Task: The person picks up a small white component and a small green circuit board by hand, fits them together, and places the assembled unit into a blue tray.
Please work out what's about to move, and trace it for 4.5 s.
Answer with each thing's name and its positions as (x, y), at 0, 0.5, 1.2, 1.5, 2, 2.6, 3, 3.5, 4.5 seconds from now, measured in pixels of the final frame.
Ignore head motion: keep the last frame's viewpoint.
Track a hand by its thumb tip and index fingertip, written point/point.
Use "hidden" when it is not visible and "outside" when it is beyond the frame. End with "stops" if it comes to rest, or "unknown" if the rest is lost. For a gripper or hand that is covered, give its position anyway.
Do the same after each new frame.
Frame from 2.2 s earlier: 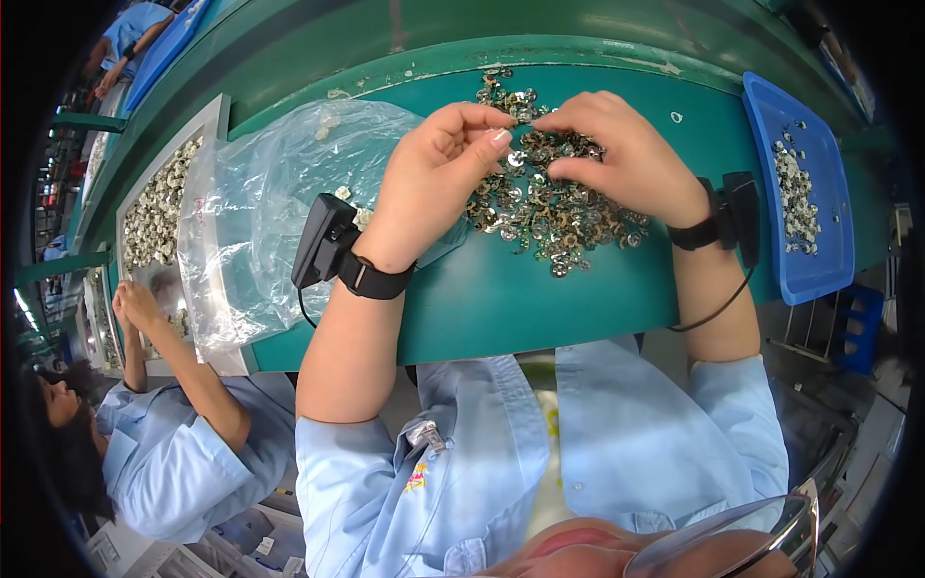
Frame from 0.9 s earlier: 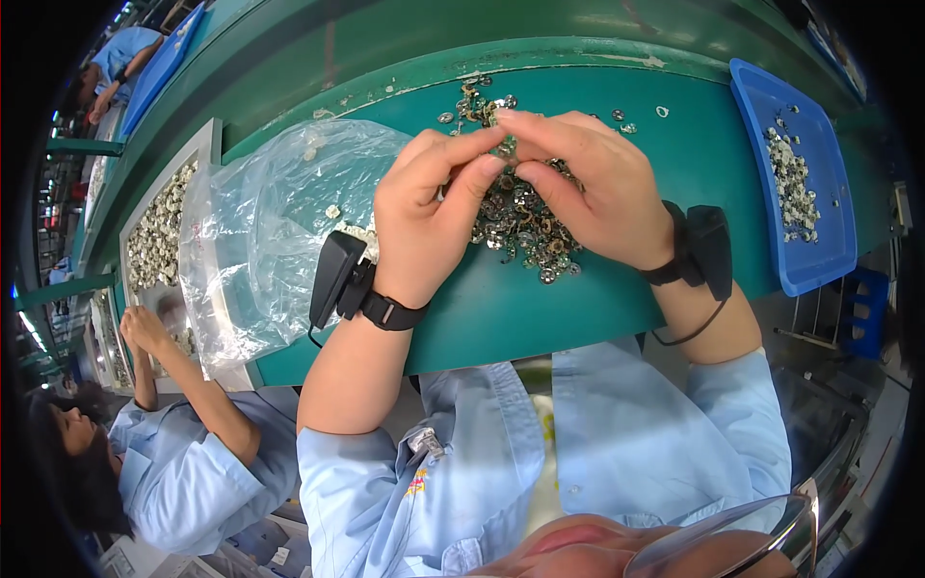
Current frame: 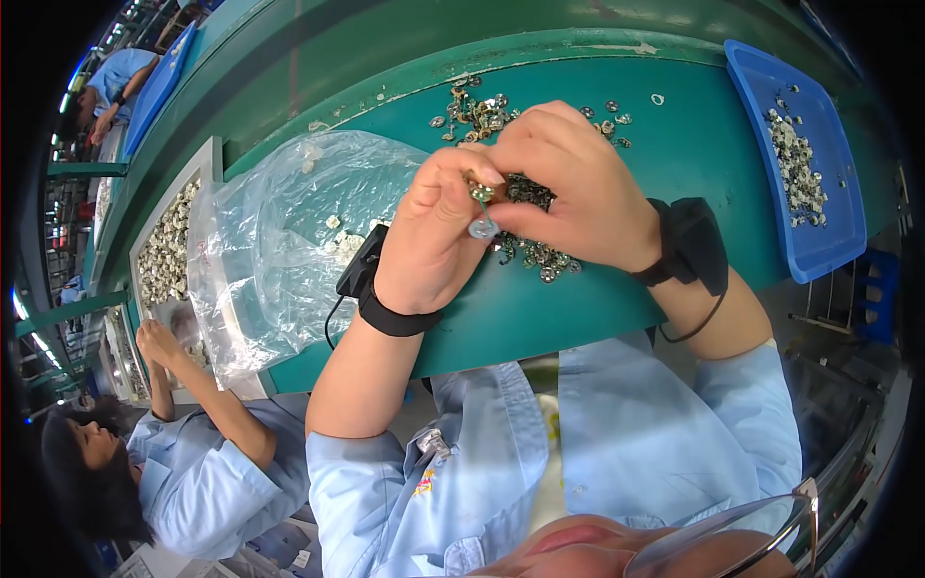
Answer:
small white component: hidden hidden (529, 137) (524, 129) (525, 140) (505, 177) (505, 183) (494, 169) (765, 59)
small green circuit board with metal disc: (483, 197) (493, 204) (479, 165) (487, 152) (492, 155) (500, 194) (500, 197) (493, 186) (764, 62)
left hand: (446, 178)/(490, 177) (448, 189)/(498, 196) (461, 159)/(479, 134) (466, 156)/(479, 134) (477, 165)/(490, 138) (495, 193)/(485, 172) (492, 191)/(480, 184) (479, 177)/(473, 168) (420, 173)/(409, 163)
right hand: (509, 195)/(489, 163) (511, 198)/(508, 179) (542, 128)/(511, 114) (543, 133)/(514, 112) (532, 158)/(521, 124) (521, 199)/(518, 179) (525, 190)/(511, 180) (507, 193)/(491, 160) (764, 58)/(740, 43)

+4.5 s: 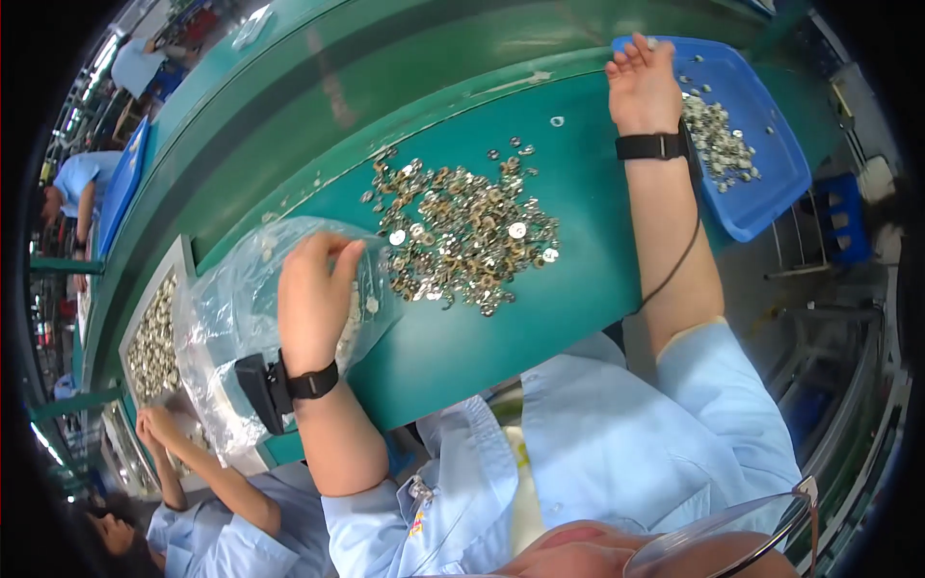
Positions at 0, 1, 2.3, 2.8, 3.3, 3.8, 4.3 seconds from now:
small white component: hidden hidden hidden (425, 189) (427, 196) (430, 203) (432, 211)
small green circuit board with metal disc: hidden hidden hidden (430, 244) (396, 220) (409, 224) hidden
left hand: (358, 249)/(348, 241) (347, 284)/(337, 275) (409, 233)/(406, 206) (429, 254)/(422, 241) (397, 231)/(398, 212) (404, 233)/(422, 215) (414, 231)/(407, 205)
right hand: (650, 43)/(626, 38) (447, 175)/(440, 172) (432, 244)/(413, 227) (436, 196)/(425, 178) (434, 210)/(412, 196) (428, 233)/(413, 223) (427, 229)/(419, 225)

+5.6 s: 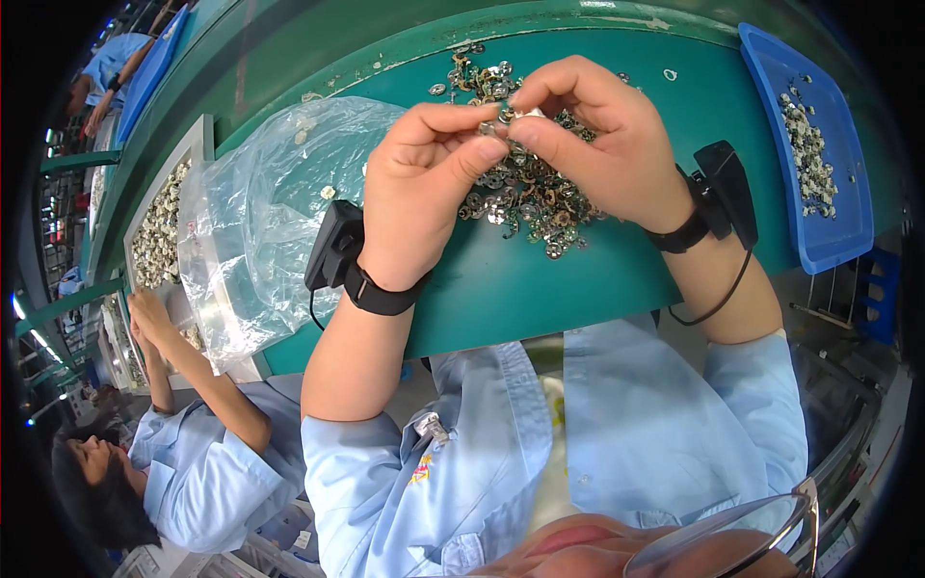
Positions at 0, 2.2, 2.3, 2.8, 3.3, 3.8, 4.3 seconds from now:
small white component: (532, 114) (546, 96) (541, 99) (524, 117) (504, 121) (510, 137) (494, 133)
small green circuit board with metal disc: (500, 120) hidden hidden (503, 131) (503, 139) (506, 148) (500, 153)
right hand: (525, 137)/(515, 110) (563, 105)/(548, 90) (554, 108)/(545, 84) (537, 137)/(512, 98) (522, 150)/(498, 116) (529, 150)/(514, 114) (507, 175)/(496, 133)

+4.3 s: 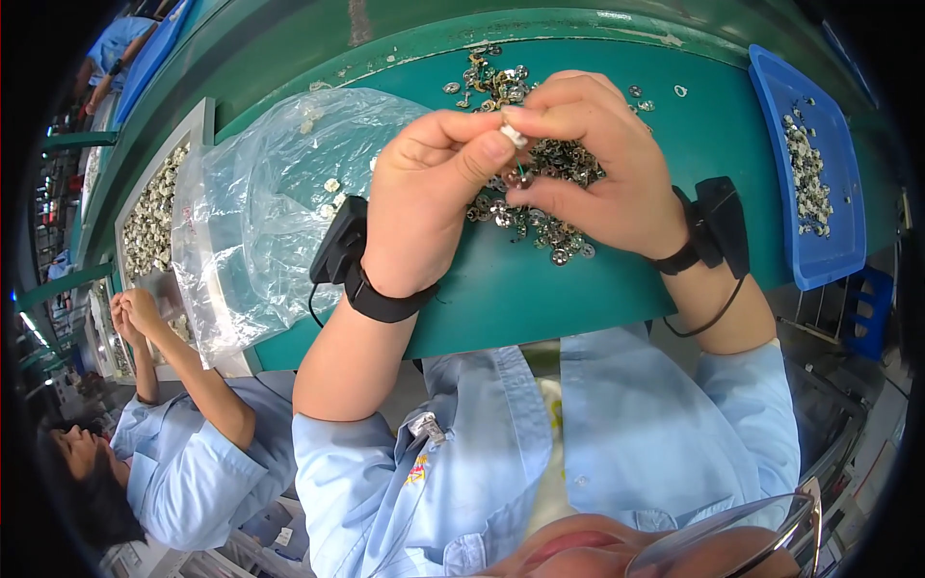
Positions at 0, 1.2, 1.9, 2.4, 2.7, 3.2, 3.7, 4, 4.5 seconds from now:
small white component: hidden hidden (502, 134) (521, 143) (517, 143) (524, 141) (521, 135) (520, 132) (524, 122)
left hand: (506, 145)/(509, 129) (404, 158)/(390, 143) (487, 121)/(490, 101) (504, 143)/(504, 105) (498, 140)/(501, 102) (507, 145)/(491, 91) (512, 143)/(501, 103) (501, 142)/(483, 93) (492, 134)/(459, 67)
right hand: (522, 179)/(517, 136) (812, 109)/(791, 82) (519, 149)/(503, 112) (538, 151)/(518, 129) (537, 153)/(516, 126) (537, 167)/(525, 137) (534, 150)/(532, 132) (535, 152)/(529, 132) (538, 137)/(519, 106)

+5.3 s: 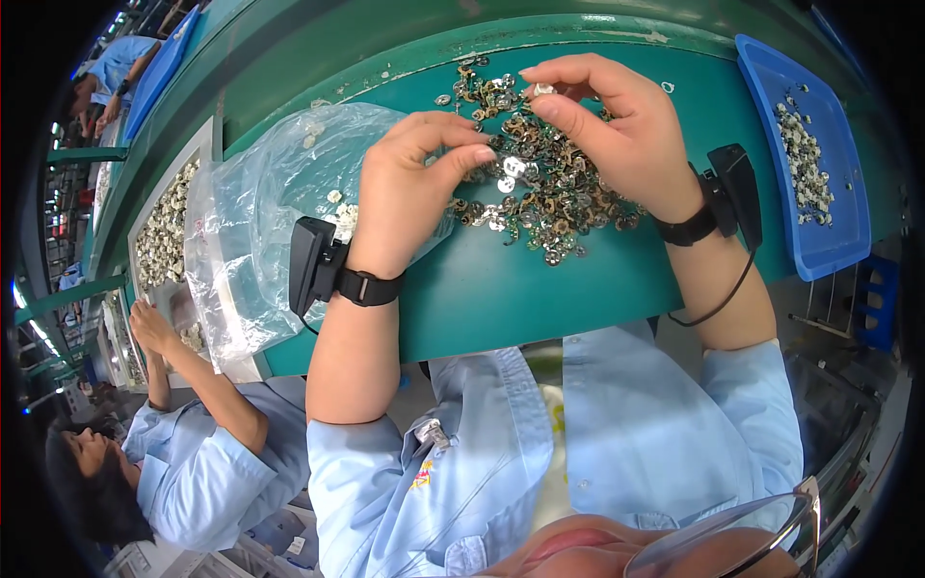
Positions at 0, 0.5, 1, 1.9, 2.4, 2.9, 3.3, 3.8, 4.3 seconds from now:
small white component: (543, 91) (532, 107) (517, 147) (526, 143) (527, 144) (517, 189) (524, 146) (506, 160) (491, 156)
small green circuit board with metal disc: (494, 144) (495, 142) (484, 118) (467, 125) (468, 123) (449, 131) (502, 150) (500, 165) hidden
left hand: (483, 152)/(480, 143) (484, 144)/(485, 132) (463, 126)/(470, 117) (442, 119)/(456, 99) (466, 139)/(455, 102) (441, 154)/(440, 114) (488, 168)/(477, 141) (500, 183)/(487, 165) (494, 176)/(480, 165)
right hand: (544, 107)/(532, 77) (535, 123)/(519, 93) (526, 159)/(509, 134) (535, 158)/(517, 131) (534, 166)/(514, 136) (530, 203)/(506, 177) (534, 170)/(525, 132) (527, 183)/(512, 152) (521, 174)/(495, 156)

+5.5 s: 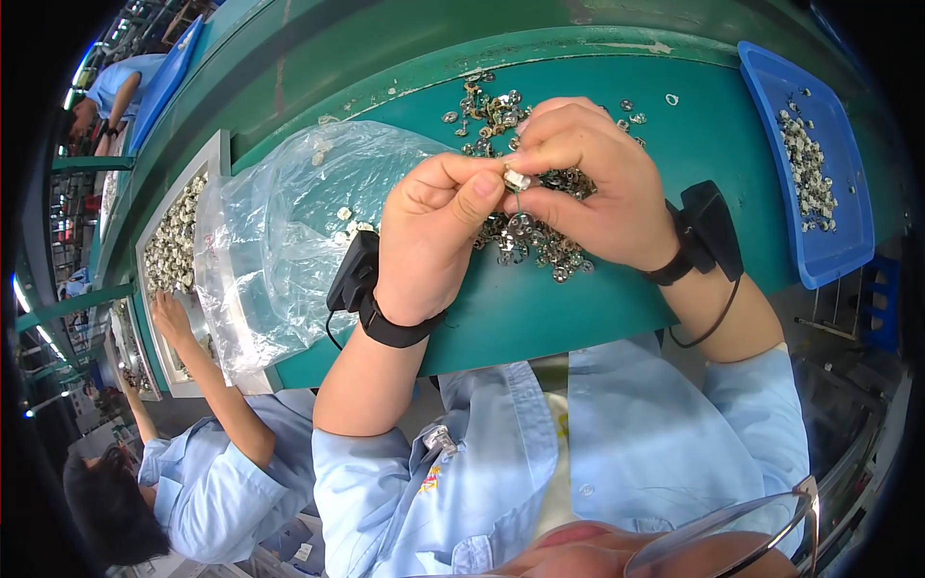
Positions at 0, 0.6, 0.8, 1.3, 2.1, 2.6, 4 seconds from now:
small green circuit board with metal disc: (516, 194) (520, 199) (516, 214) (529, 188) hidden hidden hidden
left hand: (493, 182)/(498, 177) (493, 170)/(495, 119) (492, 189)/(507, 125) (485, 163)/(487, 123) (448, 161)/(441, 151) (446, 185)/(440, 168) (517, 183)/(507, 150)
right hand: (524, 200)/(522, 167) (519, 201)/(514, 175) (521, 212)/(522, 186) (529, 171)/(538, 151) (641, 43)/(624, 33) (551, 158)/(553, 147) (545, 155)/(529, 134)

